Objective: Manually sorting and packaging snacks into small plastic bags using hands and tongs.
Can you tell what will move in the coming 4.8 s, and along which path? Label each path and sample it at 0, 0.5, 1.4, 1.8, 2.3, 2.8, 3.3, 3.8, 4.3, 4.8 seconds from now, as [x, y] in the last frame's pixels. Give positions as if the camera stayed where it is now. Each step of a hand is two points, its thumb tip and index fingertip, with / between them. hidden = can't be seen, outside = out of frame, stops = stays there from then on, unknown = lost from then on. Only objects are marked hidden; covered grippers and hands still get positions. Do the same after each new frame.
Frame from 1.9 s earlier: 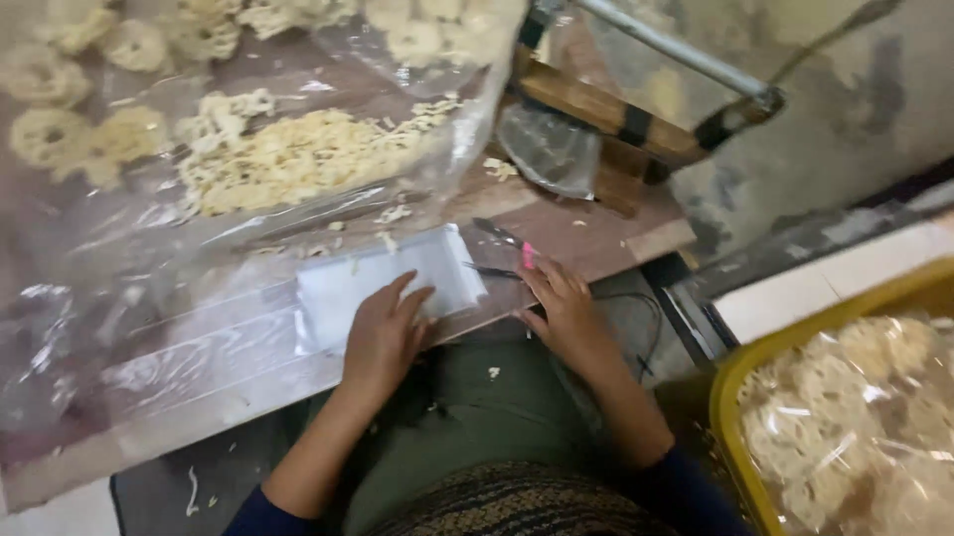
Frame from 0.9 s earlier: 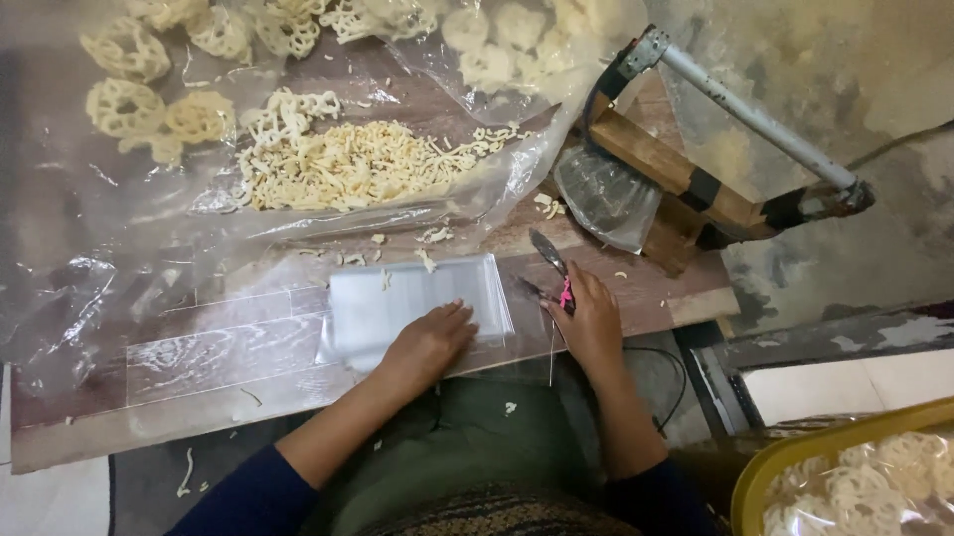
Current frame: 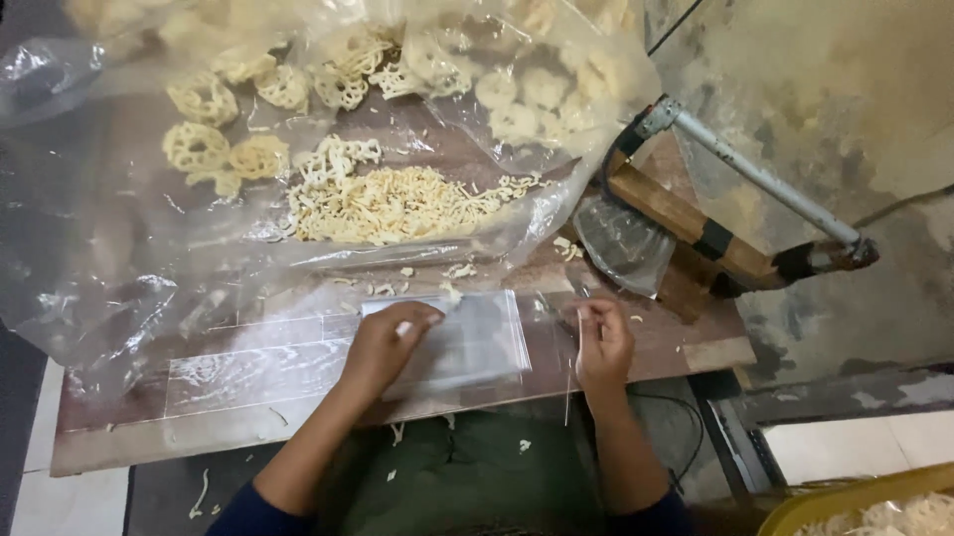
metal tongs with pink band: [578, 298] [578, 298] [586, 326] [551, 269] [499, 96] [490, 95] [450, 77] [518, 214] [545, 300] [538, 344]
small clear plastic bag: [492, 331] [479, 342] [467, 337] [447, 343] [455, 360] [453, 364] [448, 354] [444, 359] [347, 340] [372, 265]
bunch of pale lattice crackers: hidden hidden hidden hidden [424, 52] [424, 52] [394, 54] [445, 156] [468, 209] [454, 272]
left hand: [436, 322]/[435, 324] [443, 329]/[441, 338] [429, 335]/[434, 325] [384, 322]/[397, 315] [398, 352]/[409, 344] [403, 356]/[415, 349] [398, 351]/[409, 342] [391, 356]/[402, 346] [301, 338]/[317, 315] [345, 242]/[340, 214]
right hand: [583, 307]/[572, 307] [520, 331]/[543, 309] [582, 350]/[605, 319] [560, 304]/[563, 254] [501, 121]/[507, 122] [499, 115]/[503, 115] [478, 89]/[462, 67] [532, 240]/[527, 212] [559, 319]/[548, 290] [551, 370]/[543, 331]

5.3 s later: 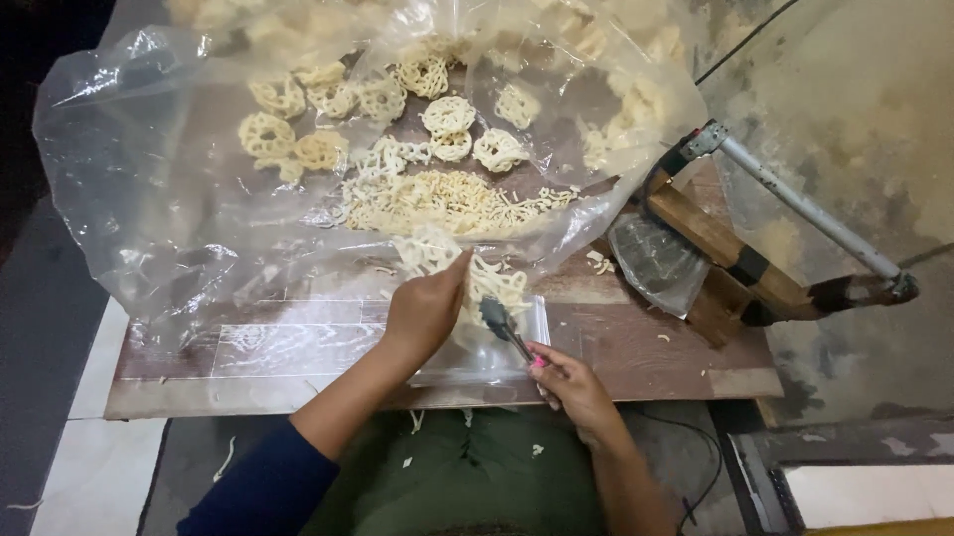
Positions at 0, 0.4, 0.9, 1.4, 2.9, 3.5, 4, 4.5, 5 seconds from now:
metal tongs with pink band: [522, 345] [522, 342] [527, 337] [526, 351] [530, 345] [530, 355] [564, 393] [551, 348] [537, 207]
small clear plastic bag: [440, 268] [439, 274] [445, 277] [449, 268] [454, 264] [453, 279] [455, 404] [452, 390] [431, 339]
bunch of pale lattice crackers: [462, 275] [459, 281] [471, 285] [468, 280] [459, 265] [461, 289] [459, 405] [452, 390] [430, 344]
left hand: [460, 280]/[465, 246] [456, 282]/[460, 261] [463, 290]/[466, 270] [476, 288]/[493, 258] [471, 312]/[470, 304] [428, 278]/[412, 266] [315, 321]/[415, 375] [452, 404]/[454, 370] [430, 332]/[418, 304]
right hand: [532, 373]/[526, 345] [531, 366]/[533, 341] [537, 360]/[534, 337] [541, 371]/[529, 342] [540, 369]/[535, 342] [541, 378]/[532, 352] [578, 407]/[554, 394] [577, 372]/[557, 340] [544, 232]/[546, 193]

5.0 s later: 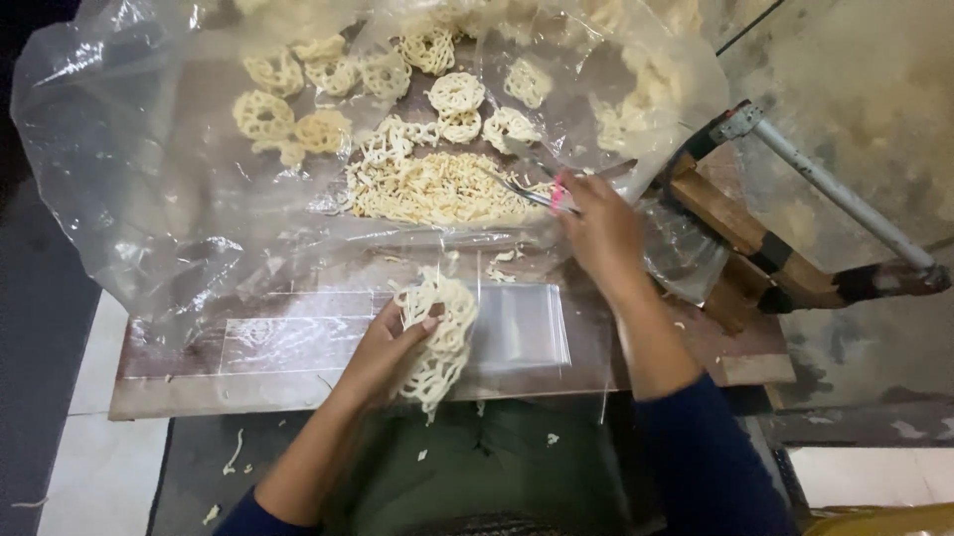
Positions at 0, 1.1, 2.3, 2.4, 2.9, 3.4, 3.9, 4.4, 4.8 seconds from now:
metal tongs with pink band: [547, 192] [583, 301] [586, 260] [574, 262] [576, 273] [631, 232] [619, 256] stops
small clear plastic bag: [438, 331] [443, 353] [442, 332] [437, 319] [435, 311] [456, 276] [490, 289] [475, 329] [454, 371]
bunch of pale lattice crackers: [437, 335] [440, 354] [442, 332] [437, 319] [432, 310] [453, 275] [484, 292] [475, 334] [439, 387]
round lattice cracker: [459, 125] [512, 295] [503, 254] [503, 254] [512, 254] [546, 203] [535, 271] [531, 280] [511, 273]
left hand: [437, 324]/[423, 294] [447, 360]/[457, 313] [406, 278]/[433, 266] [386, 275]/[408, 257] [453, 341]/[417, 286] [459, 306]/[433, 250] [471, 328]/[477, 266] [477, 353]/[479, 276] [434, 331]/[510, 320]
right hand: [554, 219]/[557, 177] [609, 305]/[582, 293] [607, 290]/[599, 249] [590, 290]/[585, 251] [587, 300]/[588, 264] [641, 262]/[667, 263] [659, 247]/[640, 236] [679, 272]/[627, 228] [634, 268]/[635, 234]

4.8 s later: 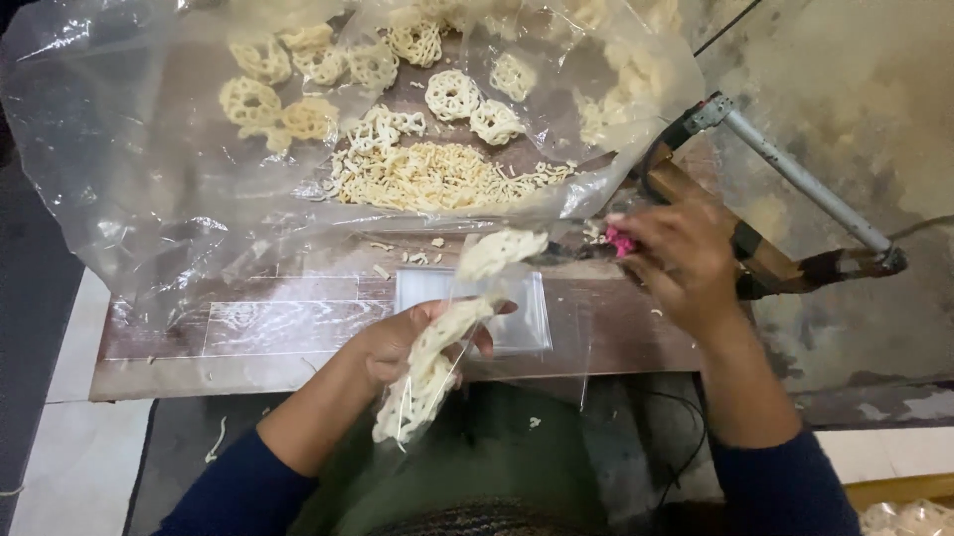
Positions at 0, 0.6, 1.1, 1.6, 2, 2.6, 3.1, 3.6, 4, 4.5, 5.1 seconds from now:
metal tongs with pink band: [602, 243] [622, 231] [608, 243] [603, 247] [597, 298] [633, 315] stops
small clear plastic bag: [444, 354] [478, 310] [486, 288] [482, 289] [511, 306] [549, 355] [606, 302] [665, 272] [693, 253] [725, 229] [720, 243]
bunch of pale lattice crackers: [429, 369] [463, 335] [470, 297] [467, 311] [495, 328] [542, 375] [595, 315] [645, 292] [680, 261] [707, 257] [706, 269]
round lattice cracker: [502, 252] [504, 251] [507, 264] [498, 260] [529, 278] [570, 332] [640, 294] [715, 270] [739, 245] [785, 205] [784, 219]
left hand: [425, 314]/[500, 305] [468, 333]/[469, 260] [474, 325]/[466, 248] [476, 312]/[459, 242] [508, 333]/[489, 262] [570, 319]/[570, 296] [618, 290]/[621, 262] [666, 225]/[688, 197] [692, 220]/[690, 220] [744, 155]/[739, 157] [746, 171]/[735, 173]
right hand: [620, 252]/[622, 218] [650, 259]/[639, 210] [633, 272]/[617, 235] [621, 283]/[620, 241] [596, 330]/[612, 284] [574, 314]/[571, 316] [652, 286]/[653, 278] [752, 258]/[758, 236] [757, 265]/[758, 265] [841, 214]/[827, 217] [823, 228]/[813, 232]

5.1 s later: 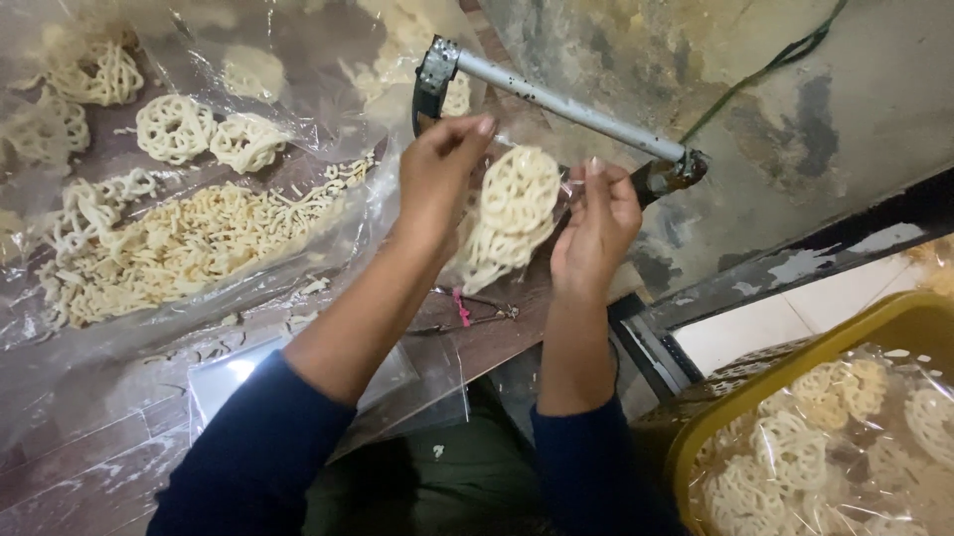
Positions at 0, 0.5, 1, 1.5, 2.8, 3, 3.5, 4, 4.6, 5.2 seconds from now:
small clear plastic bag: [511, 208] [392, 288] [411, 335] [406, 356] outside outside hidden hidden hidden hidden
bunch of pale lattice crackers: [499, 247] [391, 317] [413, 364] [412, 388] hidden hidden hidden hidden hidden hidden
round lattice cracker: [520, 188] [388, 280] [409, 324] [400, 348] hidden hidden hidden hidden hidden hidden
left hand: [489, 127]/[490, 127] [323, 246]/[324, 252] [418, 333]/[389, 295] [410, 351]/[380, 326] [507, 419]/[523, 373] [484, 409]/[505, 370] [359, 414]/[358, 385] [327, 419]/[319, 379] [310, 413]/[315, 397] [301, 419]/[302, 411]
right hand: [598, 162]/[591, 168] [508, 261]/[505, 271] [433, 374]/[455, 313] [428, 392]/[430, 345] [914, 535]/[950, 534] outside [473, 395]/[466, 377] [347, 397]/[329, 375] [343, 397]/[330, 380] [348, 395]/[340, 387]

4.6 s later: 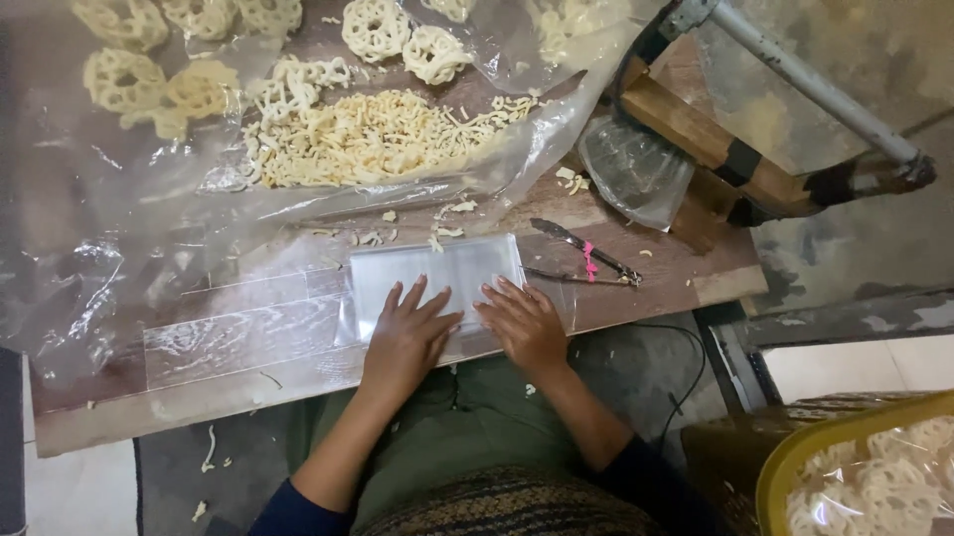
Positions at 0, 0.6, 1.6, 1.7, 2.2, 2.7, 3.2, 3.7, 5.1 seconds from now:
metal tongs with pink band: [584, 261] [584, 261] [584, 261] [584, 261] [584, 261] [584, 261] [584, 261] [584, 261] [462, 104]
small clear plastic bag: [435, 289] [435, 289] [435, 289] [435, 289] [450, 297] [459, 299] [465, 305] [463, 319] [418, 268]
left hand: [455, 327]/[461, 314] [450, 329]/[452, 322] [452, 328]/[451, 316] [446, 325]/[449, 319] [441, 323]/[446, 318] [441, 325]/[447, 313] [378, 289]/[397, 333] [458, 331]/[444, 336] [375, 296]/[378, 272]
right hand: [480, 322]/[473, 304] [485, 321]/[479, 313] [491, 315]/[493, 316] [491, 315]/[498, 316] [500, 306]/[489, 306] [504, 301]/[503, 302] [550, 277]/[546, 273] [457, 354]/[475, 351] [484, 110]/[485, 95]

